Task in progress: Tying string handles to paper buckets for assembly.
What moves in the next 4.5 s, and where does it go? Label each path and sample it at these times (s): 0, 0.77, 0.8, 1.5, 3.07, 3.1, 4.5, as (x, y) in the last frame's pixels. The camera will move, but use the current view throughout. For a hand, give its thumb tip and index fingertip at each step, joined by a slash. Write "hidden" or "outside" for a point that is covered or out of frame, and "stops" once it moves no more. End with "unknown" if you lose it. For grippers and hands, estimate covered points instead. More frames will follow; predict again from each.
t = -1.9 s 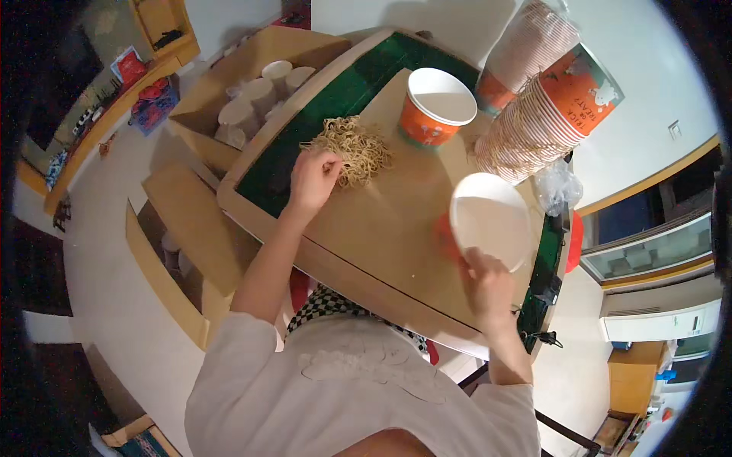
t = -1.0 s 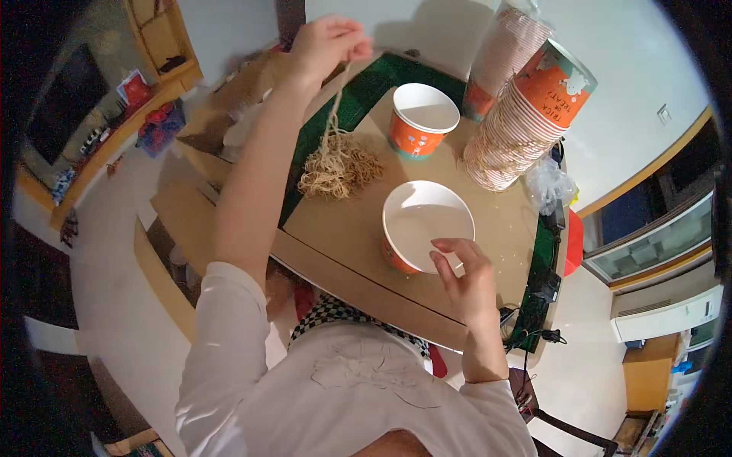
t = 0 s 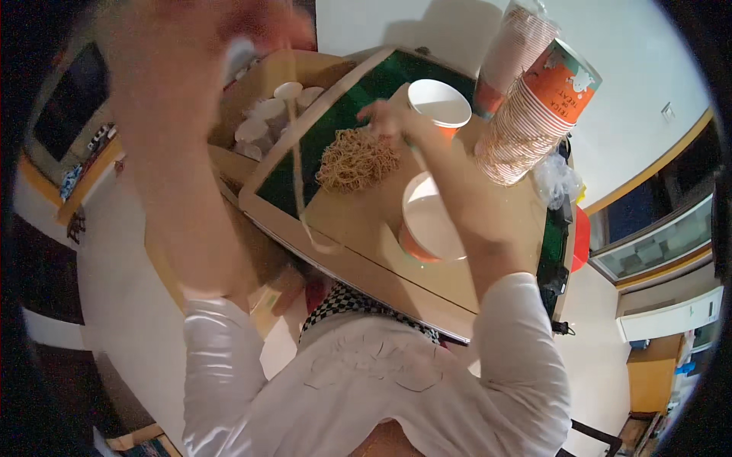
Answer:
orange paper bucket: (429, 219) (429, 219) (429, 219) (439, 214) (458, 213) (458, 213) (448, 207)
piece of twine: (297, 171) (436, 283) (437, 285) (459, 270) (465, 286) (464, 285) (449, 257)
left hand: outside (434, 277)/(422, 280) (436, 277)/(424, 280) (462, 258)/(469, 253) (460, 284)/(478, 275) (460, 286)/(477, 277) (455, 245)/(460, 243)
right hand: (380, 134)/(365, 117) (428, 292)/(433, 286) (430, 293)/(435, 286) (463, 274)/(467, 272) (466, 281)/(465, 278) (465, 284)/(464, 281) (454, 250)/(456, 249)

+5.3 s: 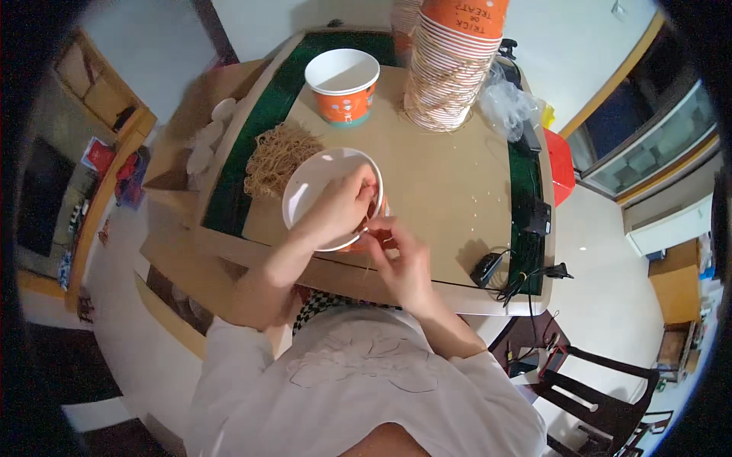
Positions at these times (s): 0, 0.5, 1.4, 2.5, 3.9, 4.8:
orange paper bucket: (329, 197) (332, 191) (330, 181) (332, 189) stops
piece of twine: (367, 228) (370, 220) (379, 204) (337, 242) (329, 254) (368, 211)
left hand: (369, 182)/(367, 183) (378, 190)/(378, 190) (372, 211)/(363, 205) (375, 199)/(374, 207) (367, 208)/(369, 207) (362, 206)/(359, 204)
right hand: (374, 236)/(375, 227) (376, 232)/(377, 224) (380, 194)/(380, 191) (387, 210)/(382, 201) (377, 215)/(377, 213) (372, 212)/(374, 208)

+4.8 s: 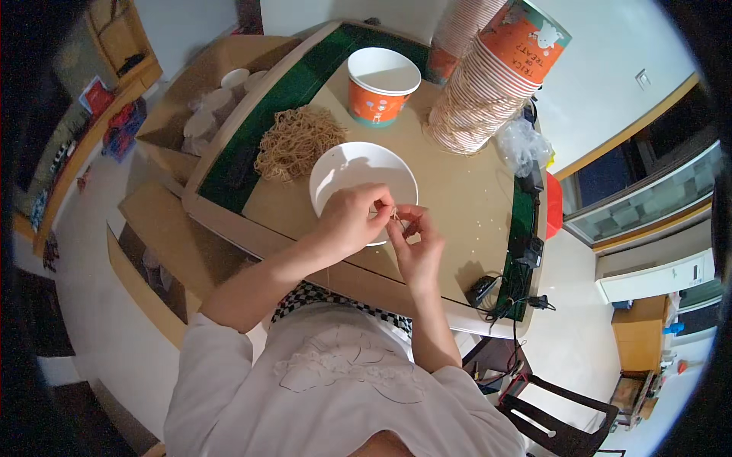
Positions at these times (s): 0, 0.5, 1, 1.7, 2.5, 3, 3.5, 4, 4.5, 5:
orange paper bucket: (364, 189) (364, 189) (364, 189) (364, 189) (364, 189) (371, 207) (414, 202) stops
piece of twine: (391, 216) (392, 211) (392, 209) (408, 220) (391, 211) (364, 199) (377, 187) (366, 211) (384, 213) (393, 209)
left hand: (388, 210)/(385, 207) (389, 201)/(389, 195) (394, 199)/(389, 195) (404, 217)/(399, 213) (390, 184)/(387, 181) (334, 187)/(329, 182) (364, 204)/(369, 212) (360, 200)/(366, 208) (374, 228)/(379, 215) (427, 289)/(438, 267)
right hand: (395, 218)/(397, 214) (395, 218)/(397, 216) (395, 218)/(396, 214) (409, 227)/(409, 221) (392, 237)/(389, 221) (421, 228)/(423, 219) (440, 182)/(437, 162) (396, 279)/(388, 276) (441, 274)/(449, 256) (475, 271)/(454, 235)

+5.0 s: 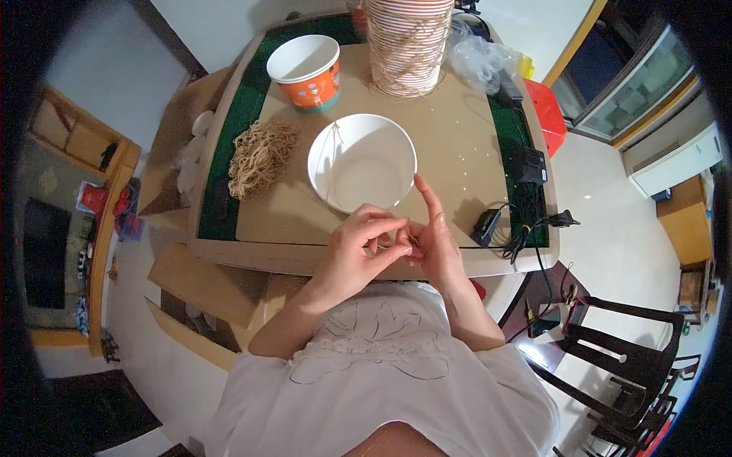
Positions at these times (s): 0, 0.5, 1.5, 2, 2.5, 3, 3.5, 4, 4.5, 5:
orange paper bucket: (363, 165) (363, 165) (355, 164) (348, 167) (335, 166) (333, 156) (344, 151) (345, 145) (342, 146) (337, 153)
piece of twine: (335, 183) (333, 181) (328, 163) (325, 170) (317, 175) (316, 147) (334, 132) (336, 123) (336, 127) (370, 182)
left hand: (404, 247)/(406, 221) (388, 229)/(380, 227) (379, 204)/(389, 197) (379, 194)/(378, 192) (390, 229)/(382, 222) (360, 182)/(349, 183) (370, 171)/(365, 171) (370, 186)/(376, 185) (372, 190)/(373, 182) (371, 162)/(373, 168)
right hand: (442, 213)/(418, 182) (395, 240)/(396, 217) (391, 212)/(395, 213) (392, 214)/(395, 206) (384, 192)/(386, 193) (380, 193)/(379, 187) (386, 173)/(384, 168) (385, 165)/(382, 165) (384, 172)/(382, 168) (382, 172)/(382, 169)

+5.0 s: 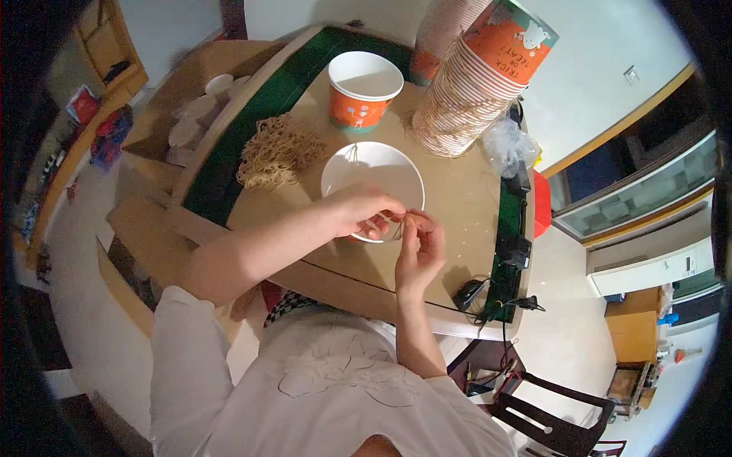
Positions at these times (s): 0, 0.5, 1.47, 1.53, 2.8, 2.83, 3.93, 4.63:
orange paper bucket: (373, 189) (373, 189) (373, 189) (373, 189) (373, 189) (373, 189) (373, 251) (374, 303)
piece of twine: (395, 226) (390, 226) (401, 222) (402, 223) (407, 226) (408, 227) (324, 233) (317, 275)
left hand: (405, 209)/(402, 215) (400, 212)/(394, 218) (399, 220)/(397, 219) (400, 220)/(400, 219) (403, 214)/(399, 209) (403, 214)/(399, 211) (351, 195)/(353, 204) (358, 225)/(361, 250)
right hand: (409, 221)/(410, 219) (402, 224)/(406, 220) (408, 228)/(410, 221) (406, 228)/(409, 224) (412, 228)/(417, 221) (411, 230)/(416, 223) (425, 215)/(420, 212) (405, 280)/(391, 280)

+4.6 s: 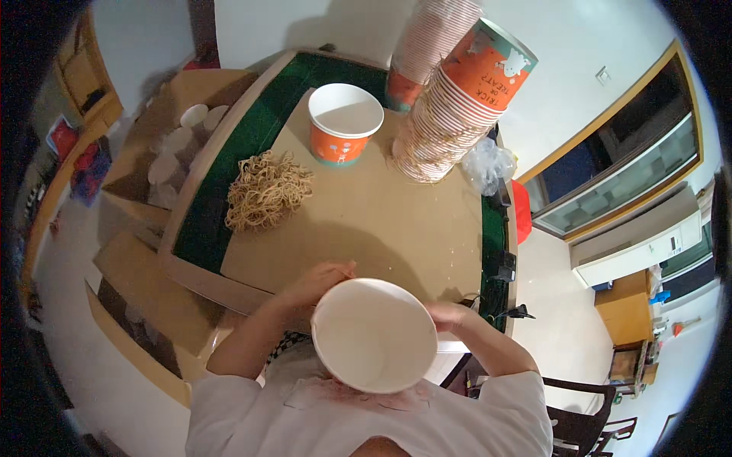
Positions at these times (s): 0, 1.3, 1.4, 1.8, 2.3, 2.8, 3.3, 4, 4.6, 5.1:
orange paper bucket: (374, 335) (471, 173) (527, 163) (560, 47) (489, 60) stops
piece of twine: (317, 314) (559, 226) (573, 219) hidden hidden hidden hidden hidden hidden hidden
orange paper bucket: (343, 122) (343, 122) (343, 122) (343, 122) (343, 122) (344, 118) (358, 134) (373, 159) (373, 126) (421, 119)
orange paper bucket: hidden hidden hidden hidden hidden hidden hidden (359, 210) (352, 179) (336, 166)
left hand: (352, 265)/(357, 288) (352, 250)/(358, 250) (339, 260)/(345, 259) (298, 267)/(302, 266) (303, 272)/(310, 275) (342, 146)/(345, 152) (341, 140)/(346, 145) (347, 171)/(352, 172) (349, 158)/(353, 159) (326, 222)/(325, 224)
right hand: (401, 310)/(387, 309) (477, 249)/(475, 227) (529, 237)/(527, 213) (595, 81)/(596, 76) (536, 58)/(525, 39) (356, 143)/(350, 138) (361, 147)/(356, 137) (368, 183)/(364, 175) (382, 146)/(378, 138) (490, 164)/(486, 156)

